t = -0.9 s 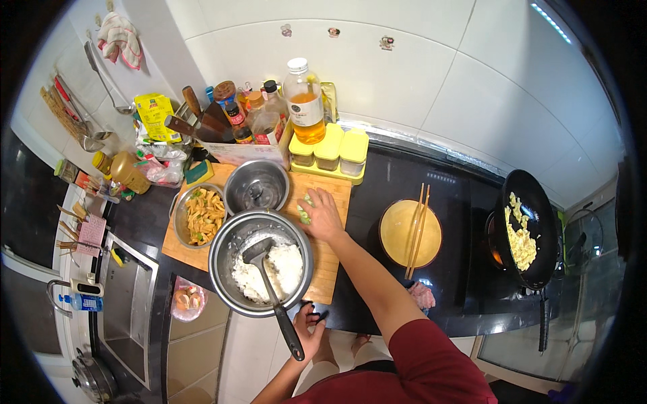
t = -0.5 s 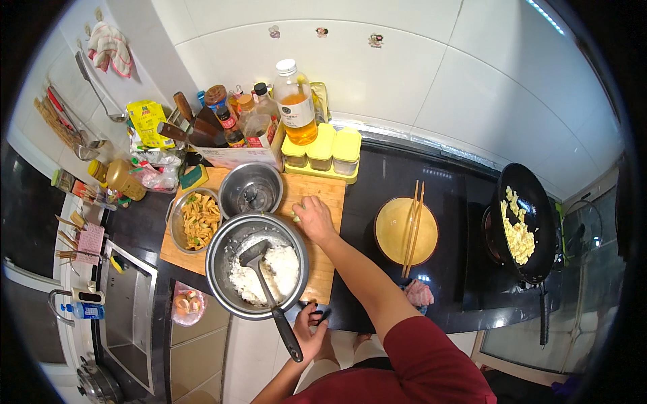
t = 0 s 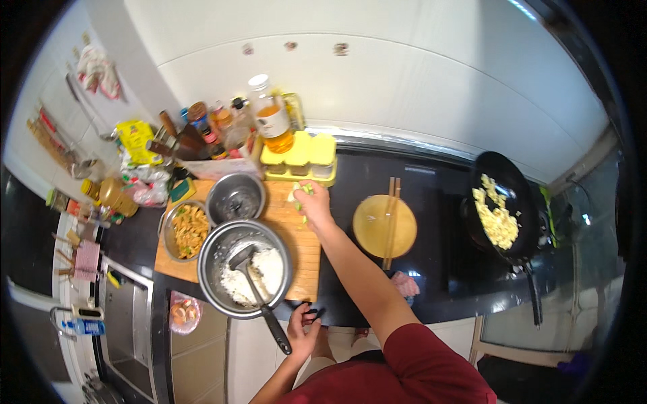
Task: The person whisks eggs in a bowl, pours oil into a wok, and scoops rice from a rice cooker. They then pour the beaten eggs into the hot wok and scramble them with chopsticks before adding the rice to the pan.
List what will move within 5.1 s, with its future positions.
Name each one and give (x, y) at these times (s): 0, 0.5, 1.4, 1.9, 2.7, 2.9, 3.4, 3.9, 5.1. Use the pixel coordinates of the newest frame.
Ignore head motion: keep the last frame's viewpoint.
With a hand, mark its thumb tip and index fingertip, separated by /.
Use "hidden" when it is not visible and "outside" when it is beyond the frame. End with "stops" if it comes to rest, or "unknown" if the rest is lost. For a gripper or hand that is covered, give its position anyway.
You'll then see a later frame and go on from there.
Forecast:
handful of chopped green vegetables: (300, 195) (512, 198) (501, 207) stops
black-handled spatula: (259, 297) (259, 297) (259, 297) (259, 297) (259, 297) (259, 297) (258, 294) (279, 272) (529, 237)
left hand: (319, 321)/(307, 305) (370, 308)/(366, 289) (335, 321)/(325, 305) (315, 329)/(305, 315) (386, 320)/(386, 304) (375, 317)/(371, 301) (325, 329)/(321, 319) (327, 315)/(325, 312) (430, 312)/(427, 300)
right hand: (296, 193)/(298, 186) (507, 198)/(508, 190) (315, 223)/(313, 219) (304, 232)/(303, 228) (503, 242)/(507, 236) (458, 251)/(461, 248) (268, 352)/(270, 321) (299, 302)/(291, 281) (544, 259)/(541, 252)

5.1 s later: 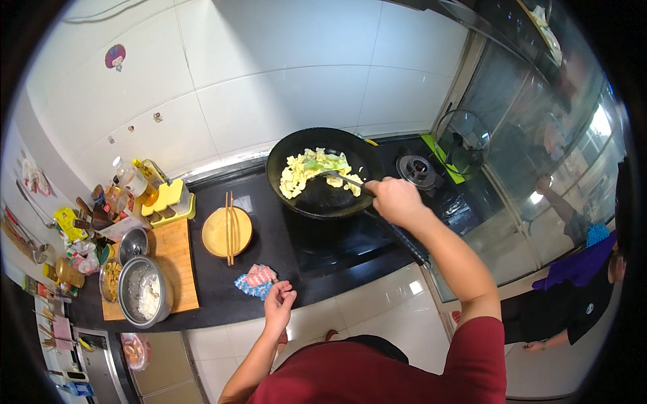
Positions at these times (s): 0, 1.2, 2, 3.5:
black-handled spatula: (359, 185) (353, 182) (370, 205) (360, 205)
metal rice cooker pot with rice: (145, 291) (145, 291) (145, 291) (149, 304)
left hand: (291, 293)/(286, 283) (269, 286)/(267, 275) (284, 287)/(279, 277) (146, 342)/(148, 337)
right hand: (380, 196)/(375, 191) (375, 196)/(365, 180) (388, 222)/(384, 208) (183, 257)/(184, 255)

